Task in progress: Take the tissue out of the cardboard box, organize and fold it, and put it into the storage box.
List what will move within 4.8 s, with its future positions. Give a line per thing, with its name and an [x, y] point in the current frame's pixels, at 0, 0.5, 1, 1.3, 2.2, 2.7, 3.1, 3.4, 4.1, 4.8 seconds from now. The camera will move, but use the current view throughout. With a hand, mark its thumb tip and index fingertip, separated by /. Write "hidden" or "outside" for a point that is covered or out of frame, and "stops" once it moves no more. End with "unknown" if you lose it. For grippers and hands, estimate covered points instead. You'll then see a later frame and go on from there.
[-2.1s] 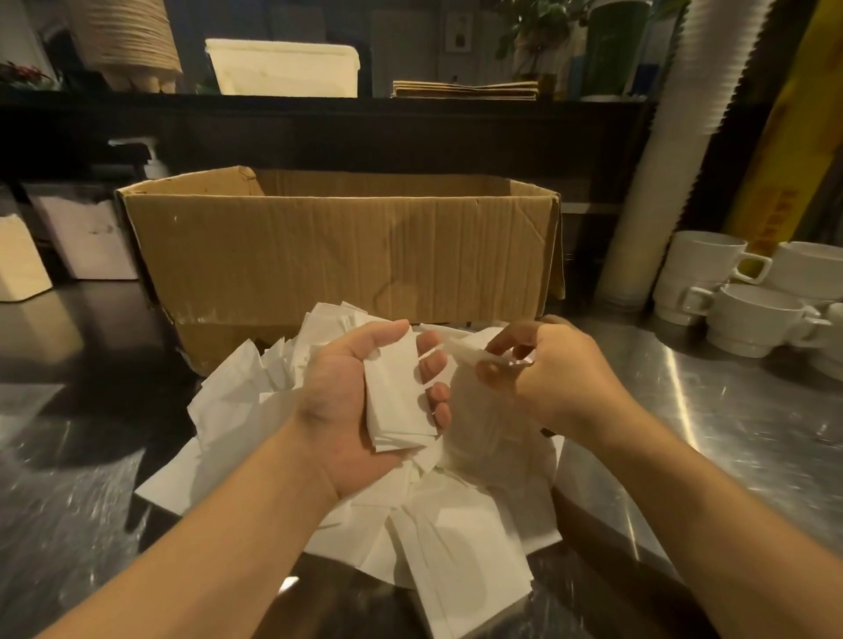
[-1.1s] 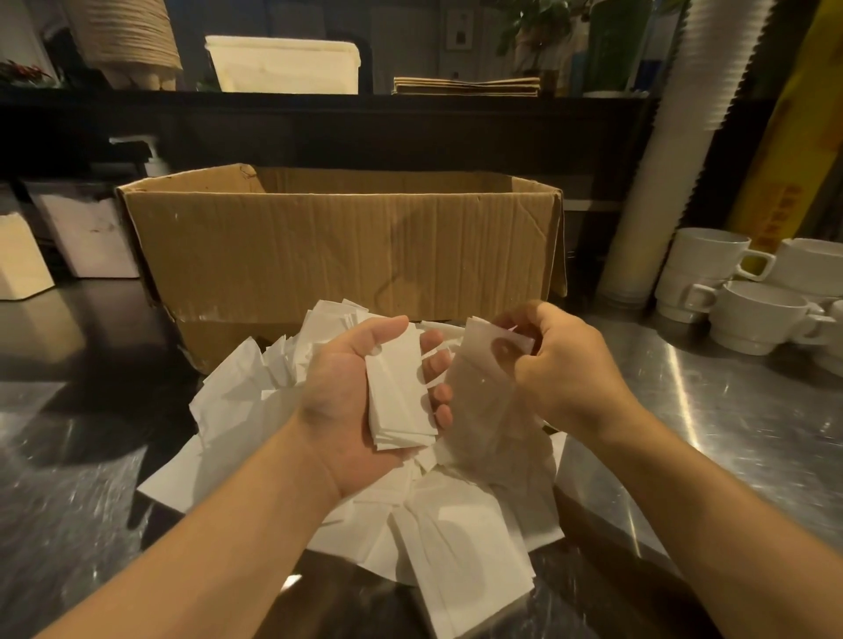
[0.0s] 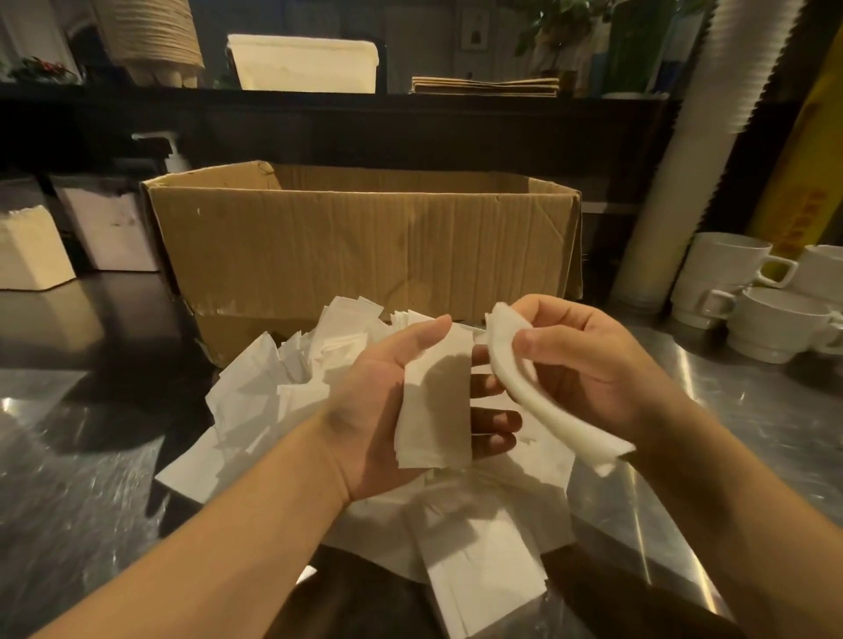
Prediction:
stack of folded white tissues: [435, 398] [445, 417] [434, 399] [427, 387] [405, 379] [403, 378] [402, 376] [397, 367] [400, 376] [404, 377]
white tissue: [543, 399] [454, 417] hidden hidden hidden hidden hidden hidden hidden hidden
white tissue: hidden hidden hidden hidden hidden [460, 531] [451, 514] [475, 454] [529, 333] [555, 286]
left hand: [457, 324]/[508, 354] [485, 351]/[518, 363] [438, 301]/[499, 344] [433, 310]/[479, 337] [418, 315]/[458, 331] [412, 314]/[453, 329] [411, 314]/[453, 332] [408, 313]/[448, 332] [412, 317]/[450, 333] [415, 317]/[452, 332]
right hand: [507, 346]/[502, 345] [475, 345]/[461, 325] [444, 414]/[443, 328] [421, 443]/[426, 388] [465, 428]/[455, 426] [461, 541]/[454, 499] [449, 520]/[440, 496] [463, 433]/[453, 445] [524, 315]/[524, 331] [594, 261]/[573, 258]

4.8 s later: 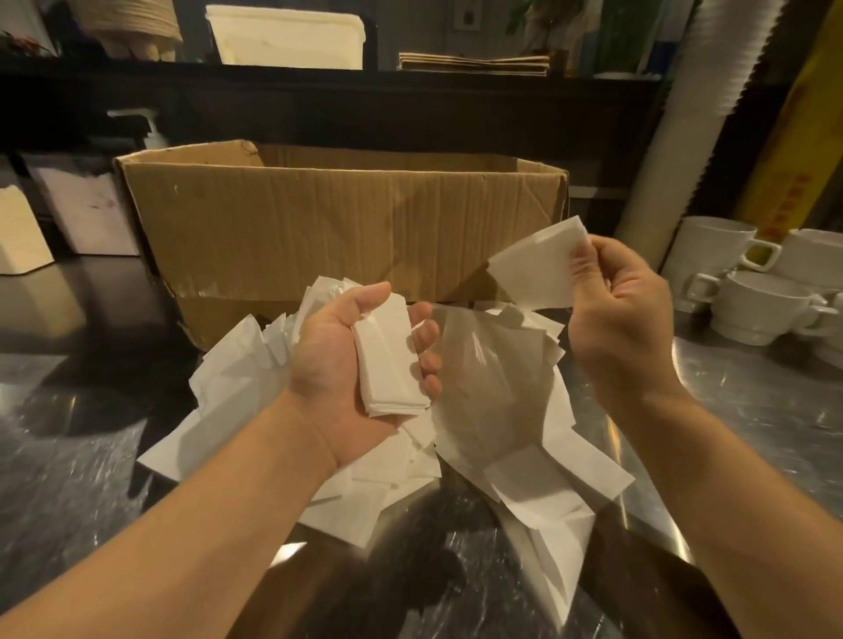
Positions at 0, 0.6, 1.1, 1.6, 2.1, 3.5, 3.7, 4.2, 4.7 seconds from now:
stack of folded white tissues: [389, 357] [406, 379] [427, 387] [410, 376] [410, 374] [417, 372] [425, 383] [415, 374] [416, 367]
white tissue: [540, 266] [452, 385] [436, 391] hidden hidden hidden hidden hidden hidden
white tissue: [536, 493] [536, 493] [536, 493] [536, 493] [552, 515] [423, 383] hidden hidden hidden
white tissue: hidden hidden hidden hidden hidden [521, 307] [519, 284] [495, 368] [500, 363]
left hand: [399, 296]/[437, 312] [428, 282]/[494, 335] [472, 334]/[497, 351] [431, 317]/[472, 337] [432, 321]/[472, 338] [446, 335]/[495, 343] [468, 359]/[498, 362] [455, 350]/[481, 336] [436, 343]/[477, 328]
right hand: [579, 240]/[558, 237] [471, 317]/[473, 302] [461, 309]/[461, 303] [508, 498]/[483, 449] [527, 513]/[499, 476] [545, 289]/[549, 253] [540, 272]/[551, 230] [527, 266]/[514, 296] [512, 313]/[508, 324]

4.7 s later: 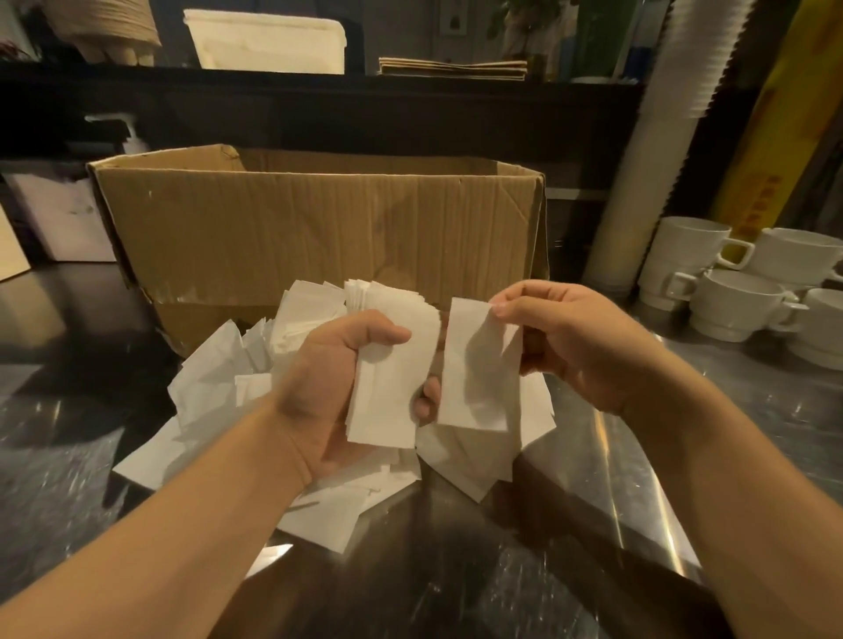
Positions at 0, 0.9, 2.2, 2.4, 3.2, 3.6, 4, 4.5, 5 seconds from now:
white tissue: hidden [485, 357] [466, 312] [426, 345] hidden hidden hidden hidden hidden
white tissue: hidden hidden hidden hidden [476, 403] [486, 435] [503, 378] [492, 401] [487, 386]
left hand: [411, 345]/[454, 329] [409, 317]/[447, 336] [405, 300]/[453, 321] [363, 275]/[445, 310] [385, 281]/[430, 331] [398, 307]/[432, 330] [398, 308]/[433, 325] [400, 311]/[433, 329] [400, 314]/[436, 332]
right hand: [489, 314]/[485, 325] [495, 304]/[500, 299] [477, 303]/[465, 303] [435, 337]/[426, 343] [474, 396]/[475, 356] [480, 435]/[472, 415] [499, 346]/[492, 327] [487, 382]/[495, 363] [489, 376]/[500, 335]

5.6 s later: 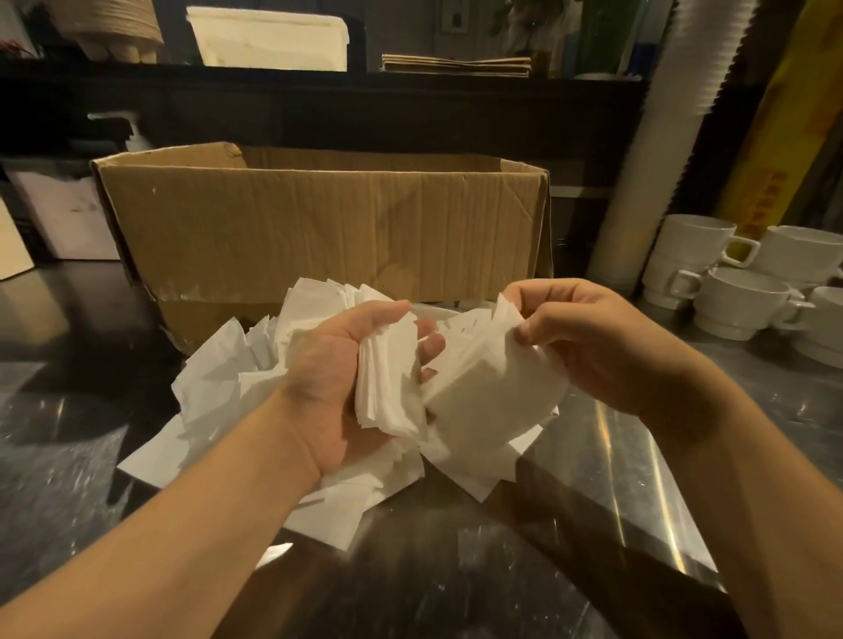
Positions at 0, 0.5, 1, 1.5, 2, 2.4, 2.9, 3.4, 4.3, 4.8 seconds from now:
stack of folded white tissues: [391, 377] [405, 395] [403, 384] [393, 374] [394, 374] [394, 374] [393, 373] [395, 375] [398, 384] [422, 431]
white tissue: [494, 375] [431, 395] hidden hidden hidden hidden hidden hidden hidden hidden
white tissue: hidden hidden [495, 370] [482, 383] [482, 378] [494, 369] [478, 382] [479, 376] [442, 379] [429, 450]
left hand: [414, 315]/[443, 328] [425, 294]/[490, 318] [427, 328]/[456, 339] [405, 322]/[439, 330] [407, 321]/[445, 334] [406, 321]/[445, 333] [406, 319]/[447, 331] [408, 322]/[445, 333] [426, 300]/[481, 330] [470, 393]/[495, 390]
right hand: [511, 337]/[514, 347] [448, 338]/[438, 323] [509, 310]/[514, 302] [482, 361]/[492, 336] [494, 339]/[487, 323] [518, 318]/[511, 299] [473, 338]/[470, 327] [480, 343]/[473, 322] [440, 344]/[444, 349] [437, 411]/[411, 338]

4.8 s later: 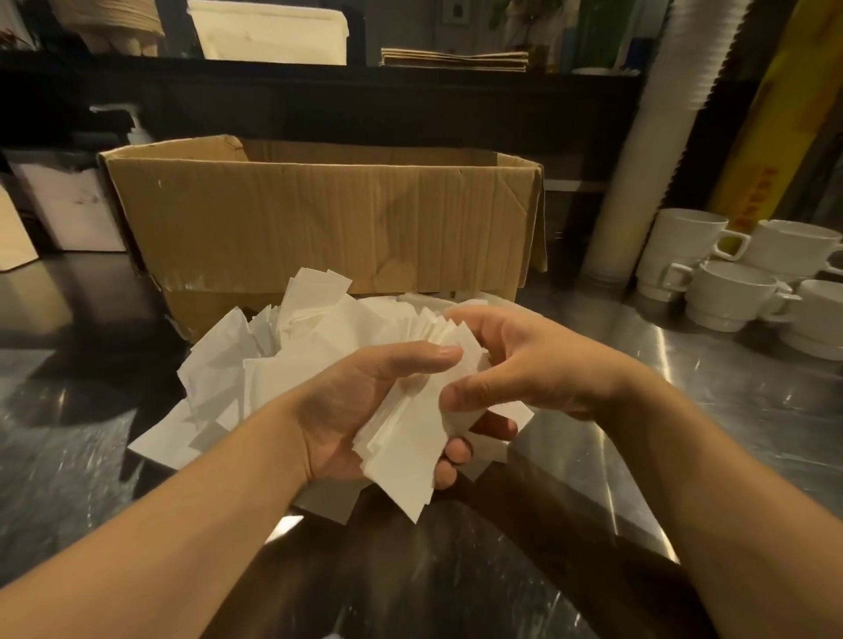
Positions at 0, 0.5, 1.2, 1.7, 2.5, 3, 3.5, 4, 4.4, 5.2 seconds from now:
stack of folded white tissues: [419, 415] [609, 394] [641, 428] [637, 443] [643, 440] [642, 441] [620, 428] [617, 426] [616, 427] [629, 440]
left hand: [463, 376]/[490, 377] [606, 456]/[580, 385] [633, 469]/[619, 372] [644, 487]/[622, 355] [656, 506]/[636, 420] [631, 484]/[626, 399] [607, 447]/[591, 370] [613, 460]/[594, 382] [609, 466]/[598, 385] [617, 475]/[607, 381]
right hand: [433, 395]/[409, 328] [650, 435]/[636, 355] [665, 488]/[704, 348] [665, 483]/[667, 394] [654, 484]/[660, 372] [657, 486]/[661, 378] [673, 435]/[708, 391] [681, 443]/[701, 439] [673, 450]/[687, 446] [654, 484]/[653, 411]

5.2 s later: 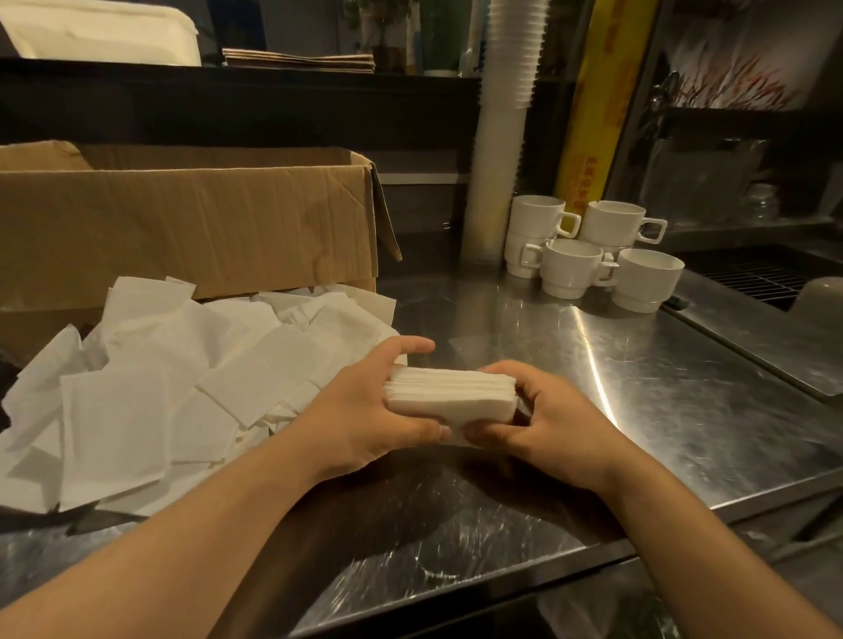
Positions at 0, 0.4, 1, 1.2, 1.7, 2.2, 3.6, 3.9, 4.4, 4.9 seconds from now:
stack of folded white tissues: [450, 399] [461, 402] [461, 400] [462, 396] [440, 347] [446, 388] [454, 404] [454, 401] [460, 382] [385, 234]
left hand: [443, 430]/[434, 351] [456, 424]/[453, 372] [447, 423]/[449, 381] [445, 423]/[441, 386] [453, 399]/[413, 311] [444, 418]/[432, 360] [447, 429]/[448, 364] [442, 418]/[439, 382] [444, 395]/[437, 369] [369, 242]/[365, 247]
right hand: [468, 432]/[468, 372] [481, 409]/[477, 382] [477, 422]/[474, 387] [479, 415]/[482, 376] [445, 378]/[456, 334] [452, 423]/[474, 350] [470, 420]/[461, 387] [472, 416]/[465, 384] [481, 394]/[473, 362] [411, 208]/[405, 214]

